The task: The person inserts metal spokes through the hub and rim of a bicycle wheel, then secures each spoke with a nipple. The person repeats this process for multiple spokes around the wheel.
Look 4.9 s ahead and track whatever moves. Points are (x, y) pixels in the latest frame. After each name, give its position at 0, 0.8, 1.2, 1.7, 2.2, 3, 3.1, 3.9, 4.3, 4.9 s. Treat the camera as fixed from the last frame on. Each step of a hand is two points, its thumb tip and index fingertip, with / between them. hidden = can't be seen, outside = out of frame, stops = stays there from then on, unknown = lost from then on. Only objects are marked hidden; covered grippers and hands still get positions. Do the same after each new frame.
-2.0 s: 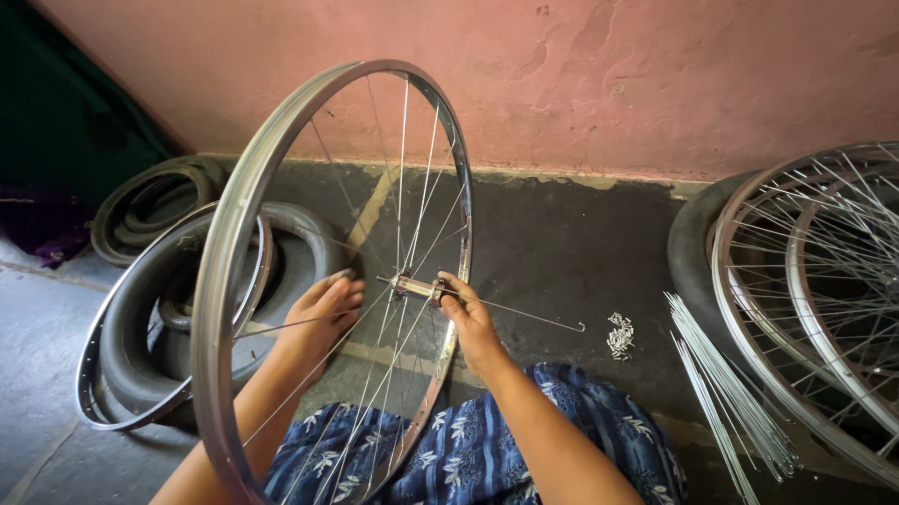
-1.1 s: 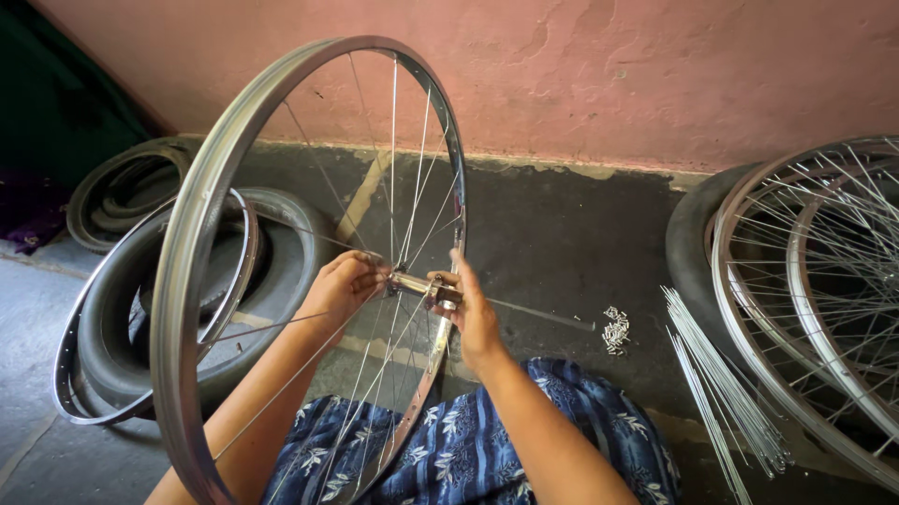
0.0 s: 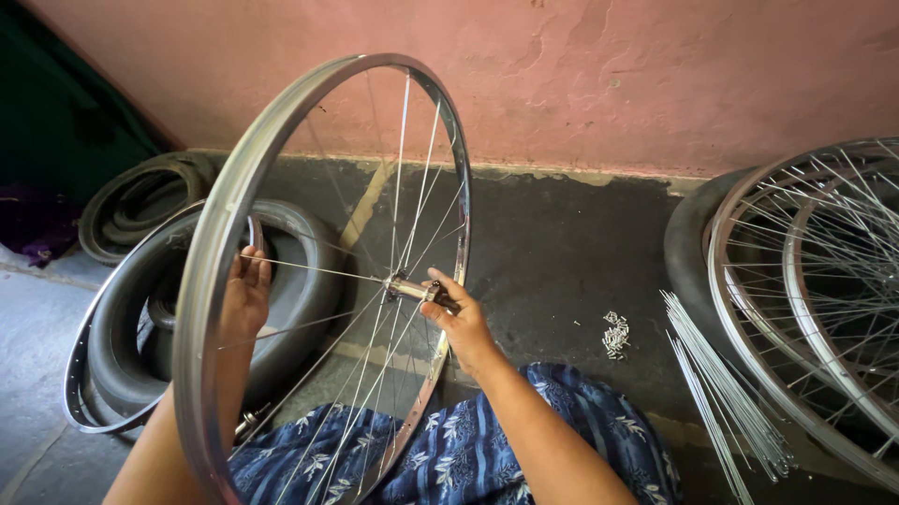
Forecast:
partly laced bicycle wheel: (344, 285) (338, 287) (334, 286) (338, 280) (316, 292) (331, 286) (331, 285) (314, 290) (314, 280) (271, 335)
thin metal spoke: (316, 269) (321, 213) (329, 211) (305, 260) (268, 334) (310, 353) (312, 351) (300, 354) hidden hidden
small silver spoke nipple: hidden hidden hidden hidden hidden hidden hidden hidden (560, 305) (355, 474)
left hand: (228, 225)/(236, 221) (311, 142)/(237, 152) (286, 122)/(297, 118) (198, 243)/(219, 232) (180, 404)/(221, 346) (227, 460)/(256, 373) (229, 463)/(257, 386) (217, 478)/(232, 412) (230, 465)/(250, 379) (274, 484)/(275, 433)
right hand: (421, 306)/(428, 271) (426, 306)/(428, 270) (425, 305)/(427, 269) (427, 301)/(428, 266) (402, 327)/(388, 296) (411, 328)/(401, 289) (408, 329)/(399, 288) (591, 321)/(588, 315) (553, 303)/(552, 304) (384, 471)/(383, 476)

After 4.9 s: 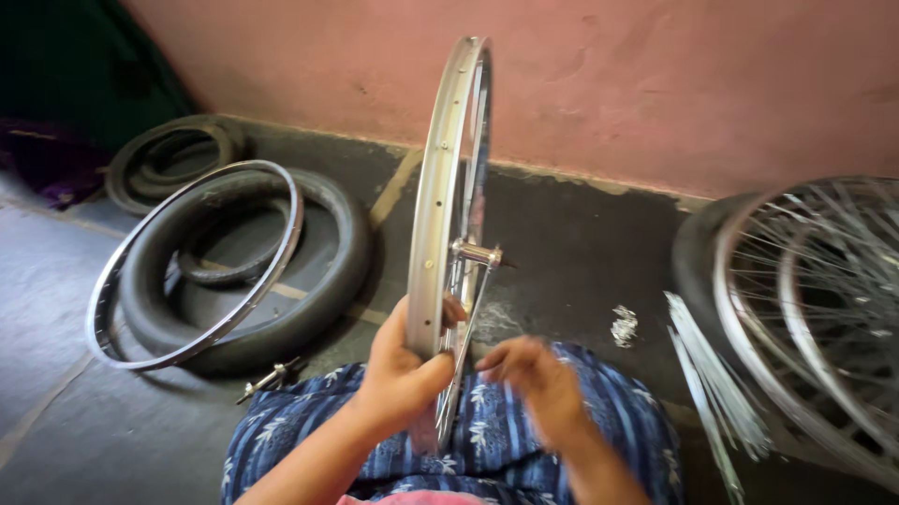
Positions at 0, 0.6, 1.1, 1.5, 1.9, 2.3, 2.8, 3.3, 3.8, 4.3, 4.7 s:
partly laced bicycle wheel: (452, 245) (454, 289) (460, 304) (412, 298) (406, 301) (402, 309) (406, 305) (399, 307) (411, 295) (420, 286) (408, 287)
small silver spoke nipple: (482, 370) outside outside outside (500, 438) (461, 411) (460, 397) (455, 395) hidden hidden hidden
left hand: (447, 356)/(451, 318) (469, 398)/(495, 385) (481, 405)/(495, 402) (462, 373)/(473, 372) (451, 377)/(460, 376) (466, 376)/(473, 373) (474, 372)/(481, 369) (468, 365)/(481, 362) (460, 367)/(475, 368) (463, 361)/(476, 367) (443, 370)/(455, 368)
right hand: (507, 369)/(504, 373) outside/(453, 499) outside outside (504, 452)/(503, 441) (468, 415)/(469, 407) (473, 414)/(462, 401) (477, 432)/(455, 403) (481, 466)/(514, 424) (457, 486)/(480, 427) (451, 484)/(459, 431)

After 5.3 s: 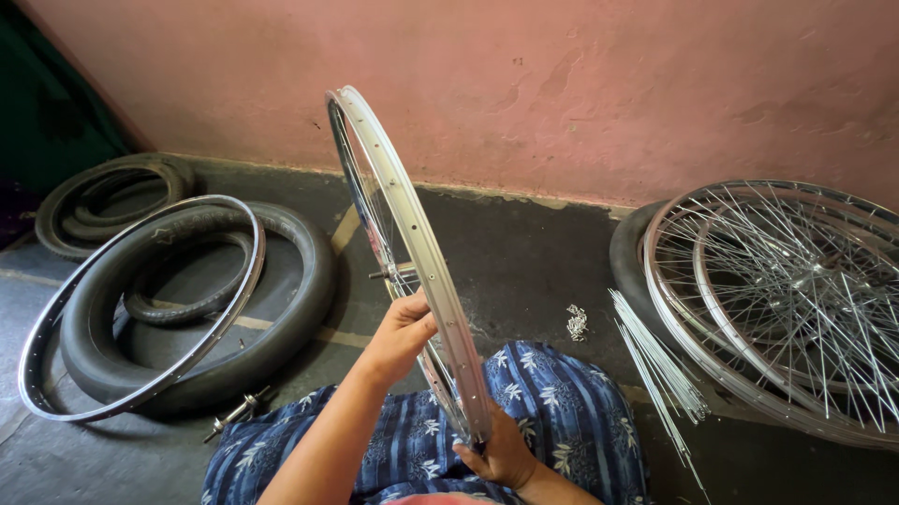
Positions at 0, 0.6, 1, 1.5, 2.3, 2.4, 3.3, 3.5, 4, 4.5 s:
partly laced bicycle wheel: (409, 268) (406, 271) (395, 272) (403, 272) (406, 271) (407, 270) (401, 270) (403, 269) (404, 272) (391, 249)
left hand: (449, 312)/(459, 313) (454, 323)/(462, 315) (449, 323)/(454, 322) (464, 330)/(469, 326) (459, 340)/(473, 328) (456, 344)/(457, 323) (464, 381)/(478, 373) (439, 349)/(438, 340) (459, 341)/(462, 337) (382, 309)/(378, 272)
right hand: (457, 448)/(459, 396) (467, 346)/(460, 331) (461, 338)/(454, 326) (471, 346)/(468, 335) (485, 396)/(491, 362) (484, 390)/(491, 360) (479, 394)/(492, 371) (478, 395)/(487, 374) (479, 398)/(482, 382) (431, 369)/(425, 342)

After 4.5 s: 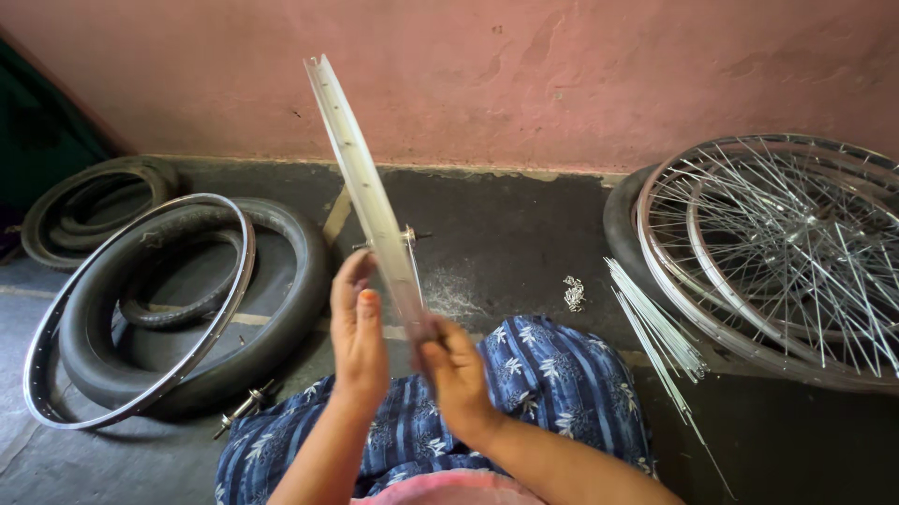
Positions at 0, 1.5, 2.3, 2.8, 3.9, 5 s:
partly laced bicycle wheel: (379, 231) (366, 242) (356, 227) (365, 219) (387, 199) (405, 204)
thin metal spoke: hidden (653, 364) (672, 317) (535, 194) (494, 208) (407, 213)
left hand: (374, 292)/(367, 255) (314, 373)/(307, 298) (293, 323)/(253, 264) (298, 315)/(260, 259) (335, 288)/(300, 230) (401, 293)/(360, 244)
right hand: (429, 348)/(422, 322) (659, 386)/(674, 384) (699, 341)/(704, 350) (604, 196)/(613, 195) (563, 197)/(561, 196) (474, 222)/(469, 206)

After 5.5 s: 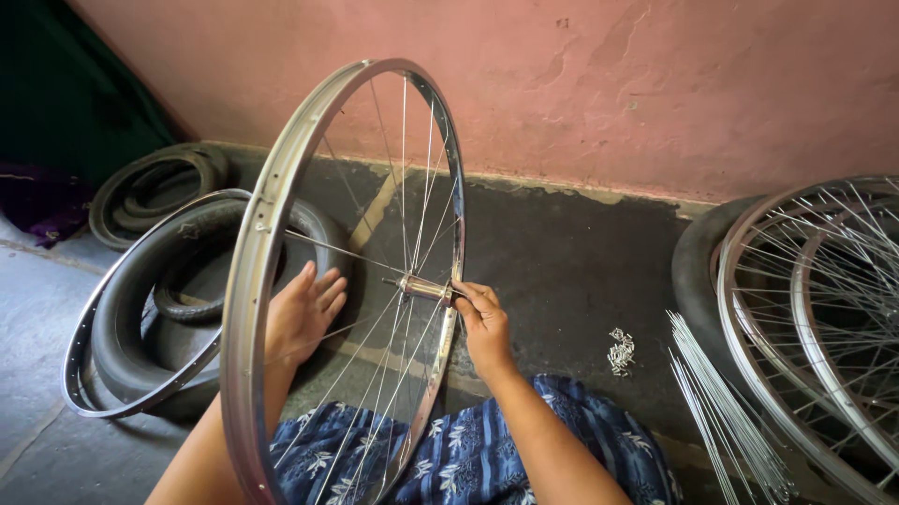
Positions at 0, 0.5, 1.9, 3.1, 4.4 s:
thin metal spoke: (351, 254) (348, 247) (356, 219) (303, 316) (329, 348)
left hand: (311, 254)/(327, 253) (326, 227)/(327, 219) (325, 157)/(338, 156) (231, 376)/(226, 310) (237, 453)/(225, 442)
right hand: (457, 300)/(453, 281) (460, 297)/(456, 278) (450, 305)/(452, 296) (426, 323)/(421, 281) (614, 327)/(613, 321)

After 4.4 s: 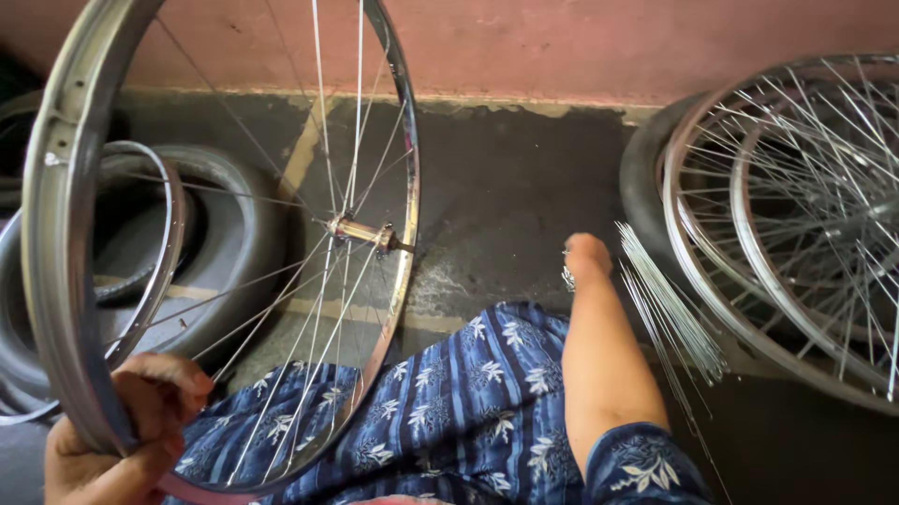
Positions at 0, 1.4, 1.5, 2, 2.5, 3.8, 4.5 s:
partly laced bicycle wheel: (267, 231) (281, 215) (278, 218) (272, 264) (252, 308) (200, 363) (209, 359)
left hand: (171, 444)/(151, 438) (184, 427)/(171, 412) (183, 427)/(173, 412) (337, 400)/(329, 375) (330, 457)/(347, 455) (344, 465)/(366, 444) (354, 448)/(373, 434)
right hand: (566, 243)/(565, 236) (565, 246)/(571, 232) (560, 235)/(563, 226) outside outside outside outside

